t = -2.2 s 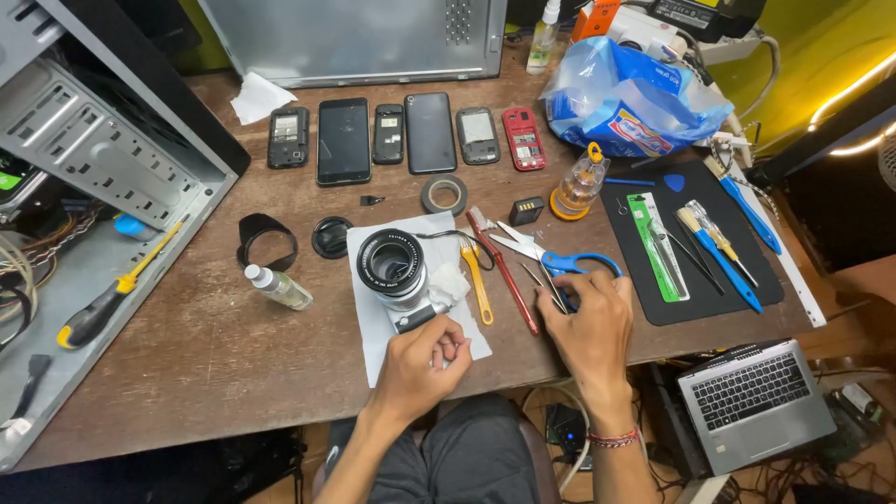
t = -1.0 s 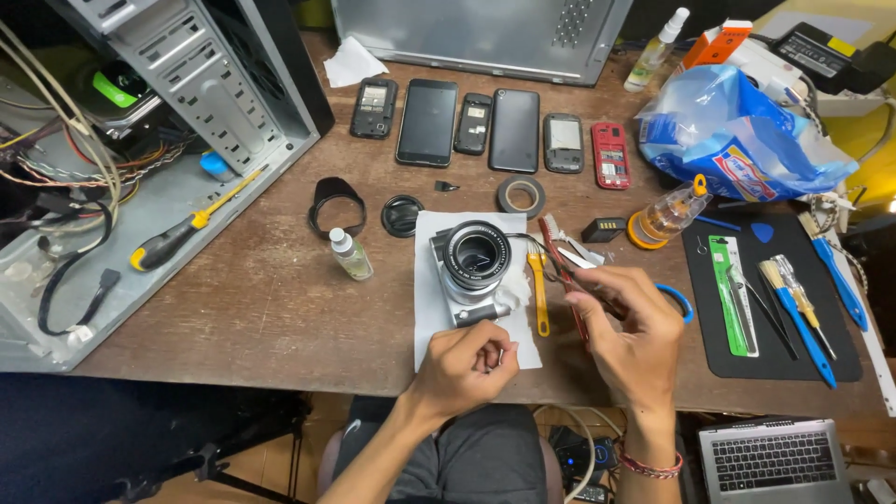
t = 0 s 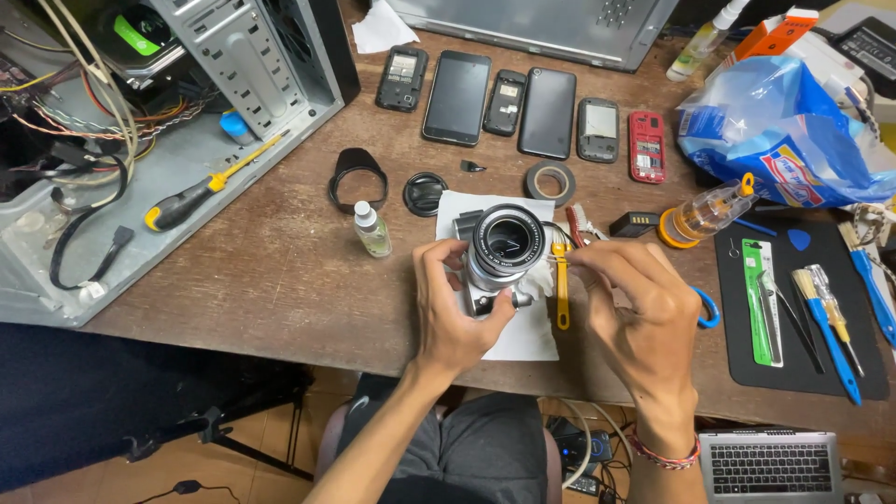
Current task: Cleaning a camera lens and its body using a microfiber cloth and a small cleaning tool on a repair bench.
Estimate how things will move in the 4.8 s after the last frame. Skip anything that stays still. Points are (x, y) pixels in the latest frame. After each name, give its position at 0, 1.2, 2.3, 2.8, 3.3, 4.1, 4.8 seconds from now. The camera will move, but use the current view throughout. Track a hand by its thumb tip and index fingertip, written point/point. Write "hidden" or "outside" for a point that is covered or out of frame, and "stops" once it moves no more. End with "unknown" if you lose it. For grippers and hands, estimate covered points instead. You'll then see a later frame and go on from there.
left hand: (503, 297)/(462, 247) (505, 296)/(464, 247) (503, 294)/(465, 246) (507, 295)/(465, 246) (510, 291)/(468, 228) (518, 271)/(491, 219) (517, 273)/(490, 215)

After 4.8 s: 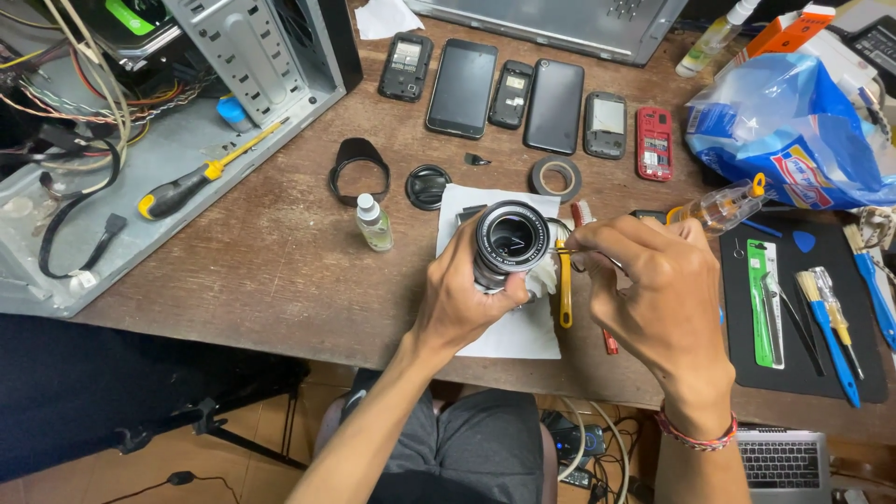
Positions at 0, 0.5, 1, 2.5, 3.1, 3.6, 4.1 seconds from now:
metal tweezers: (582, 251) (585, 248) (585, 249) (576, 235) (571, 228) stops
right hand: (595, 252)/(570, 253) (590, 250)/(574, 250) (582, 250)/(573, 248) (581, 235)/(567, 226) (582, 231)/(565, 226) (584, 231)/(562, 218) (581, 224)/(556, 217)

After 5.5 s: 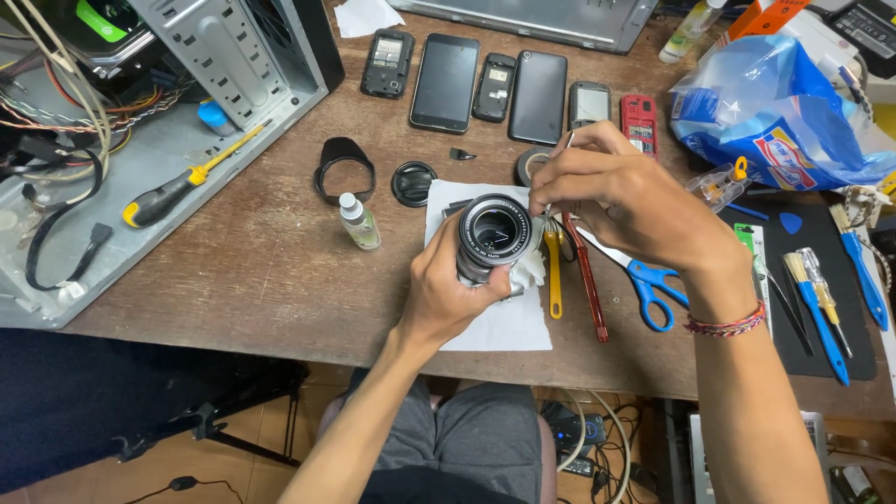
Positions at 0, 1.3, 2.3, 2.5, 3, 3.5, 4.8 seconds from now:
metal tweezers: (547, 207) (591, 279) (632, 302) (622, 302) stops
small white cleaning cloth: (528, 270) (528, 270) (528, 270) (528, 270) (528, 270) (549, 270) (526, 285)
left hand: (509, 262)/(481, 212) (492, 312)/(485, 321) (520, 318)/(516, 333) (515, 318)/(514, 332) (461, 283)/(439, 259) (476, 302)/(453, 224) (480, 295)/(457, 227)
right hand: (574, 205)/(531, 212) (597, 286)/(602, 279) (640, 309)/(645, 306) (612, 303)/(616, 301) (552, 295)/(560, 275) (545, 290)/(539, 267) (516, 288)/(507, 277)

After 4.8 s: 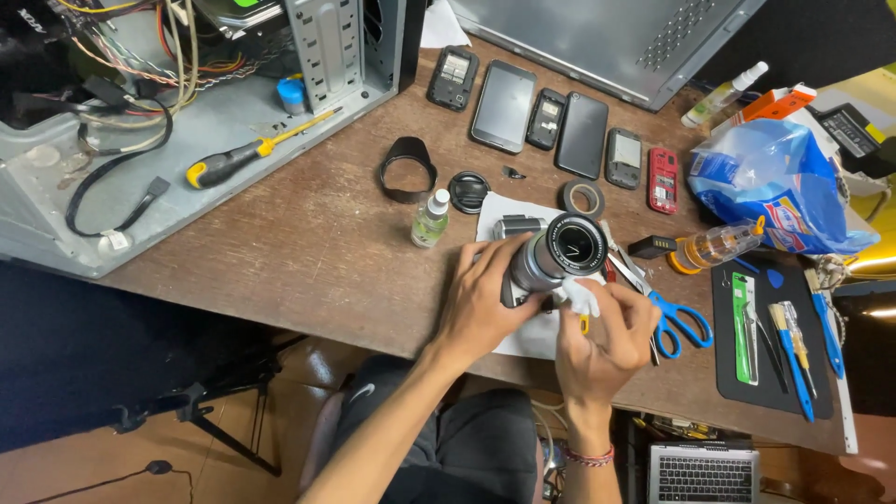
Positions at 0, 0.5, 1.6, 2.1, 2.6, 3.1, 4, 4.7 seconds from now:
small white cleaning cloth: (578, 295) (540, 304) (605, 264) (608, 245) (566, 295) (521, 276) (622, 282) (547, 366)
left hand: (540, 298)/(532, 233) (537, 288)/(530, 234) (545, 297)/(532, 234) (547, 294)/(536, 232) (548, 296)/(518, 219) (531, 308)/(513, 223) (505, 296)/(499, 269) (540, 364)/(568, 375)
right hand: (579, 295)/(579, 283) (541, 302)/(542, 292) (598, 262)/(588, 253) (608, 245)/(591, 233) (580, 301)/(575, 286) (549, 286)/(531, 270) (636, 285)/(635, 274) (547, 377)/(548, 382)

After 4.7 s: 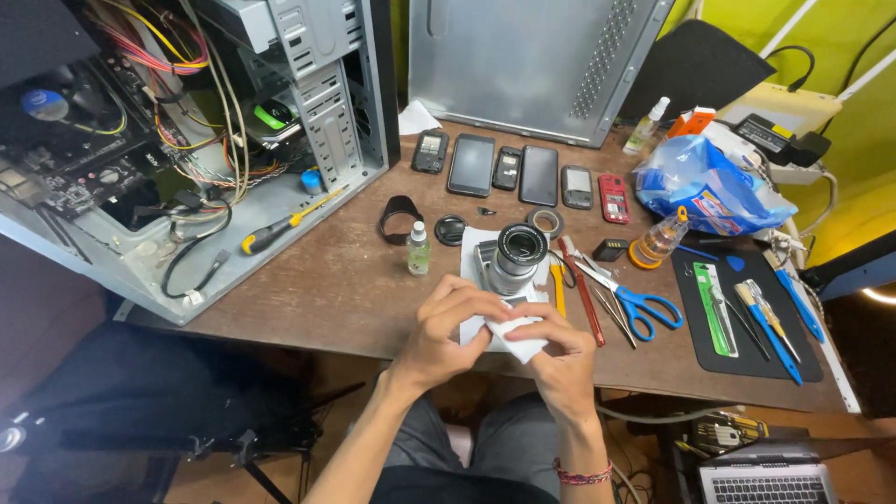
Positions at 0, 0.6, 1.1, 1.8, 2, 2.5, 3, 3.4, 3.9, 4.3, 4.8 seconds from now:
small white cleaning cloth: (510, 333) (502, 314) (493, 317) (506, 308) (506, 305) (520, 308) (521, 320) (533, 323) (552, 336) (536, 335) (531, 332)
small clear spray bottle: (419, 249) (419, 249) (419, 249) (432, 292) (439, 319) (466, 317) (445, 289) (428, 268) (415, 253) (420, 261) (420, 261)
left hand: (492, 321)/(506, 318) (462, 310)/(481, 302) (489, 320)/(494, 293) (426, 268)/(441, 266) (427, 263)/(448, 306) (491, 302)/(444, 335) (498, 310)/(455, 339) (439, 261)/(439, 276) (429, 244)/(428, 244) (467, 302)/(463, 306) (515, 298)/(511, 240)
right hand: (508, 338)/(506, 339) (503, 324)/(523, 295) (493, 325)/(509, 289) (506, 313)/(508, 312) (507, 308)/(512, 311) (524, 312)/(524, 312) (524, 322)/(529, 324) (535, 326)/(536, 329) (553, 338)/(558, 340) (539, 338)/(546, 342) (534, 335)/(540, 339)

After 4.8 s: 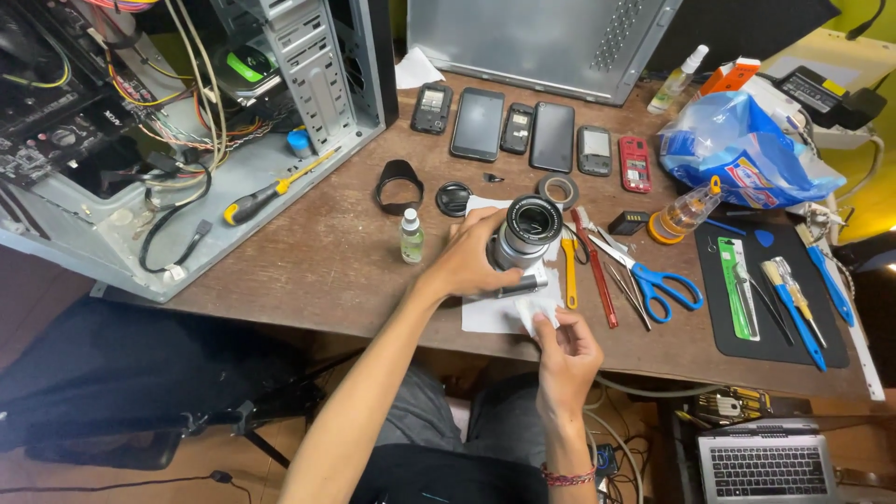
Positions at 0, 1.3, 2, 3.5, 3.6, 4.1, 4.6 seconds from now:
silver camera with lens: (522, 241) (517, 228) (515, 230) (508, 223) stops
small white cleaning cloth: (536, 314) (579, 247) (572, 253) (534, 281) (555, 264) (570, 248) (579, 245)
left hand: (520, 278)/(517, 212) (527, 229)/(510, 215) (528, 228)/(512, 218) (518, 222)/(505, 218) stops
right hand: (540, 317)/(546, 321) (595, 259)/(584, 245) (593, 258)/(570, 255) (546, 288)/(525, 286) (567, 274)/(549, 268) (583, 260)/(565, 253) (596, 252)/(579, 247)

